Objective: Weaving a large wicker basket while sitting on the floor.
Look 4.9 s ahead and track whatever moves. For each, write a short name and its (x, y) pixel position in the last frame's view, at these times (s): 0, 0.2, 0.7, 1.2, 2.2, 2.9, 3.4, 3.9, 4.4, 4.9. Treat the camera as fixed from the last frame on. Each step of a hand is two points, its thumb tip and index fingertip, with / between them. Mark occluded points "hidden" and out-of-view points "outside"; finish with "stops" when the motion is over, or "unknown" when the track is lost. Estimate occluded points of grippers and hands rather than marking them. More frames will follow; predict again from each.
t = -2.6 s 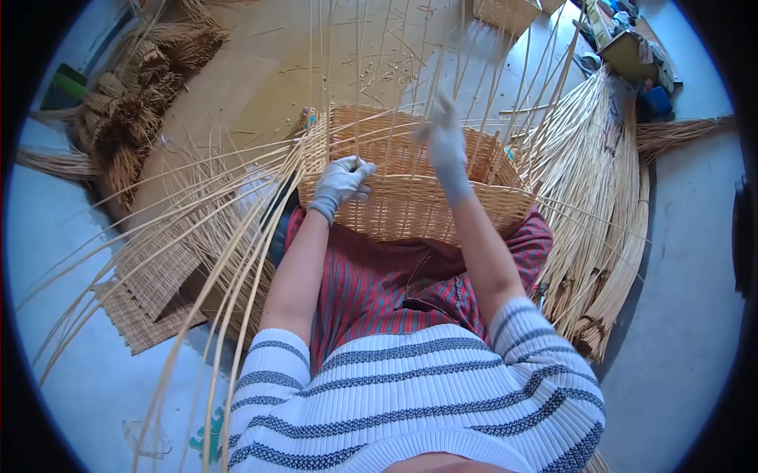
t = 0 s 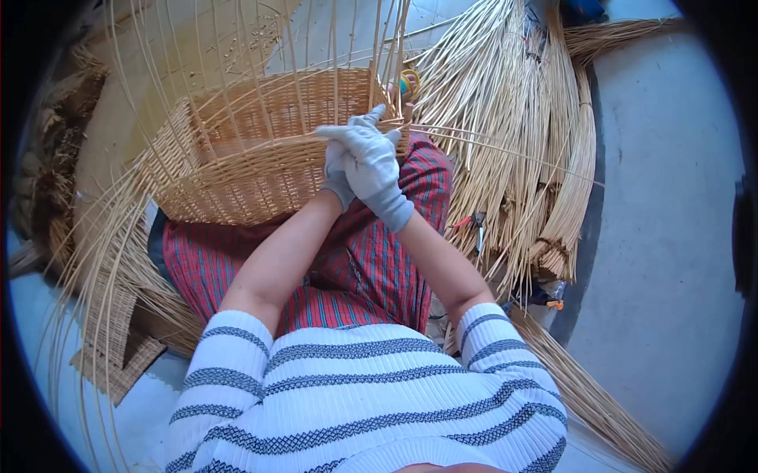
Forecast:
large wicker basket: (275, 144) (284, 144) (275, 147) (301, 143) (274, 148) (264, 152) (266, 152) (281, 151) stops
left hand: (360, 129)/(378, 110) (339, 131)/(343, 121) (364, 156)/(374, 138) (195, 189)/(193, 190) (207, 166)/(209, 150) (201, 153)/(197, 156) (256, 152)/(247, 150) (309, 128)/(308, 143) (360, 169)/(365, 127) (330, 176)/(332, 147)
right hand: (361, 142)/(349, 128) (402, 124)/(417, 110) (413, 114)/(426, 119) (196, 249)/(180, 242) (201, 110)/(182, 93) (319, 134)/(324, 129) (339, 125)/(344, 108) (329, 69)/(335, 37) (397, 87)/(410, 65) (385, 147)/(383, 140)

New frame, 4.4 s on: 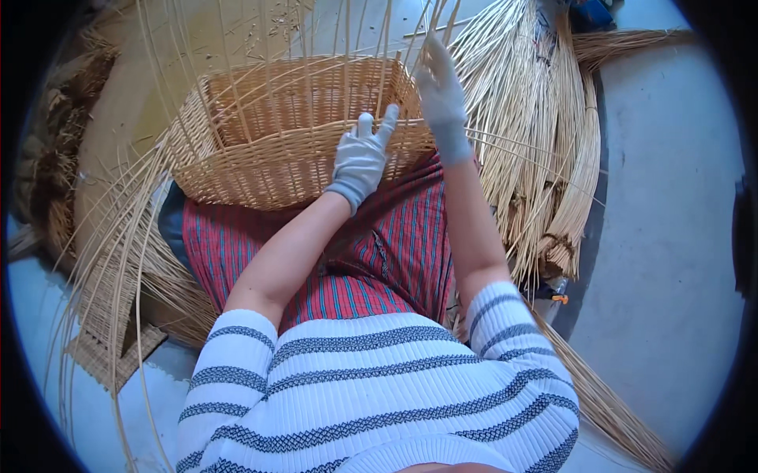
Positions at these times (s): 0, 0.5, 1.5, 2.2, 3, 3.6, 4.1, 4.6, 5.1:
large wicker basket: (296, 132) (300, 132) (264, 136) (275, 127) (293, 132) (294, 133) (293, 131) (300, 131) (293, 135)
left hand: (381, 152)/(388, 110) (352, 157)/(357, 127) (113, 201)/(125, 188) (202, 148)/(187, 145) (205, 135)/(210, 149) (245, 125)/(252, 140) (259, 122)/(245, 129) (304, 118)/(295, 121) (316, 108)/(300, 109)
right hand: (424, 72)/(437, 53) (409, 131)/(406, 124) (261, 121)/(260, 141) (217, 85)/(212, 80) (275, 124)/(267, 135) (251, 73)/(253, 32) (338, 122)/(337, 118) (322, 72)/(331, 43) (371, 118)/(363, 118)

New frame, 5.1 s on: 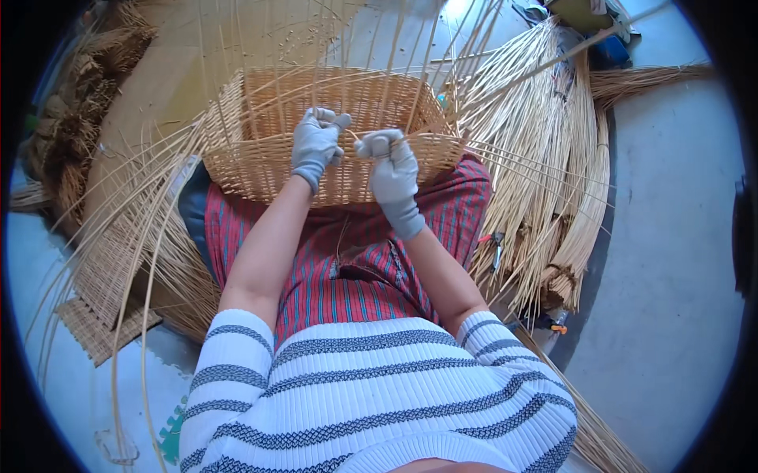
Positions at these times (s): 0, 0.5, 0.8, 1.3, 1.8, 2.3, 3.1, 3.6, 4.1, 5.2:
large wicker basket: (329, 137) (338, 137) (343, 136) (343, 136) (348, 136) (339, 135) (340, 139) (331, 136) (315, 138) (327, 135)
left hand: (353, 116)/(337, 115) (393, 123)/(381, 140) (392, 127)/(382, 123) (399, 144)/(426, 128) (419, 149)/(432, 112) (411, 144)/(431, 115) (426, 165)/(443, 130) (409, 167)/(413, 143) (199, 169)/(206, 165) (229, 169)/(215, 152)
right hand: (405, 131)/(398, 131) (419, 73)/(429, 47) (479, 149)/(485, 141) (409, 182)/(402, 181) (476, 157)/(491, 152) (448, 154)/(451, 156) (496, 136)/(497, 136) (431, 151)/(425, 138) (215, 108)/(254, 101) (239, 85)/(230, 85)

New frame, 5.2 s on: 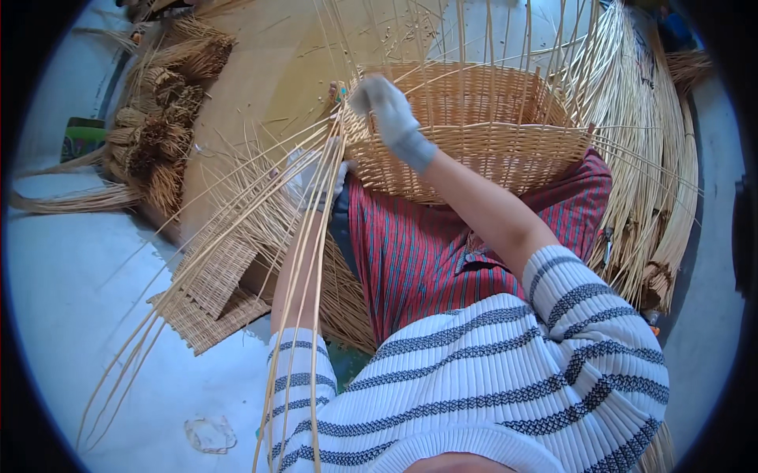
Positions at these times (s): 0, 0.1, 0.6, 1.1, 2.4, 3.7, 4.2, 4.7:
left hand: (360, 166)/(340, 150) (355, 167)/(340, 155) (380, 130)/(379, 129) (399, 120)/(380, 124) (473, 113)/(462, 99) (355, 163)/(351, 159) (326, 188)/(306, 170) (279, 164)/(289, 157)
right hand: (371, 85)/(356, 85) (416, 110)/(400, 121) (445, 112)/(443, 107) (486, 124)/(472, 124) (545, 133)/(548, 128) (543, 147)/(555, 123) (307, 281)/(268, 250) (430, 146)/(427, 159)

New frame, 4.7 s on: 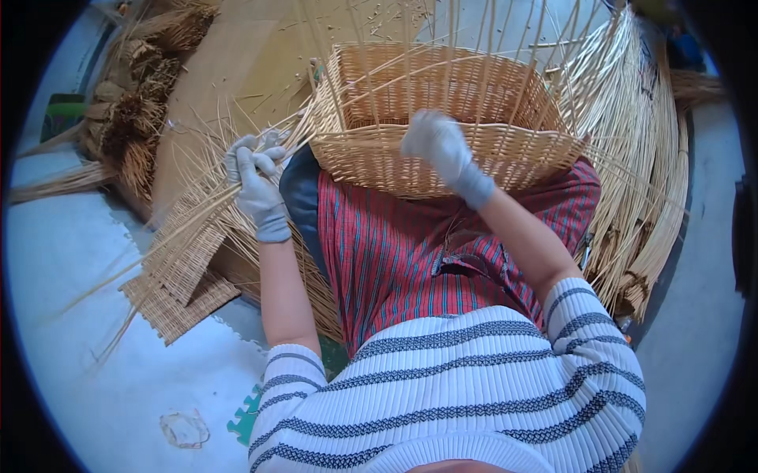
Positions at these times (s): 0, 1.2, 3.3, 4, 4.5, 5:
large wicker basket: (443, 123) (440, 114) (462, 130) (443, 120) (446, 121) (437, 119)
left hand: (246, 149)/(257, 141) (336, 131)/(326, 124) (553, 148)/(554, 135) (483, 141)/(484, 137) (314, 154)/(308, 136) (295, 166)/(314, 157)
right hand: (412, 141)/(407, 153) (449, 127)/(449, 119) (541, 153)/(548, 129) (569, 126)/(577, 128) (303, 243)/(265, 229) (428, 77)/(428, 70)

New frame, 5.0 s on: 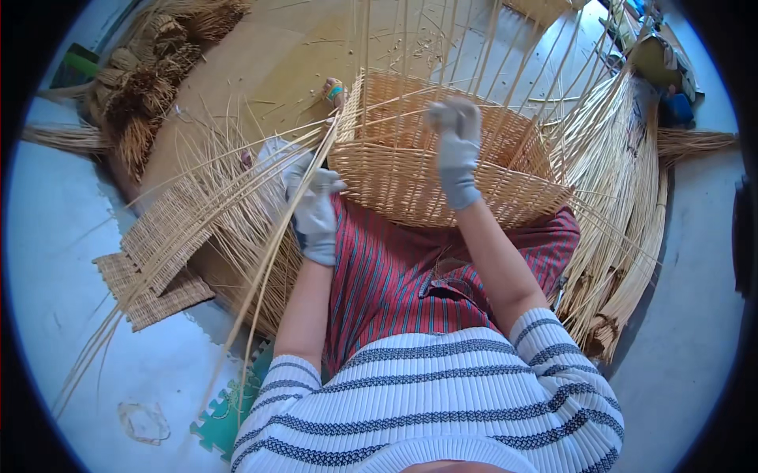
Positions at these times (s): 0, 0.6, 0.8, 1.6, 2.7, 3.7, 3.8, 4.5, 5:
large wicker basket: (445, 151) (452, 153) (448, 153) (448, 155) (455, 167) (444, 156) (445, 154) (434, 151) (440, 146)
left hand: (306, 173)/(324, 169) (388, 139)/(393, 127) (401, 135)/(388, 148) (434, 153)/(418, 162) (502, 188)/(527, 165) (295, 164)/(295, 158) (292, 166)/(294, 158) (281, 143)/(284, 127) (353, 145)/(335, 129)
right hand: (443, 112)/(445, 106) (467, 148)/(475, 133) (466, 155)/(463, 152) (520, 166)/(519, 159) (588, 185)/(594, 171) (396, 214)/(388, 203) (362, 225)/(352, 212) (361, 237)/(373, 230) (446, 145)/(443, 137)

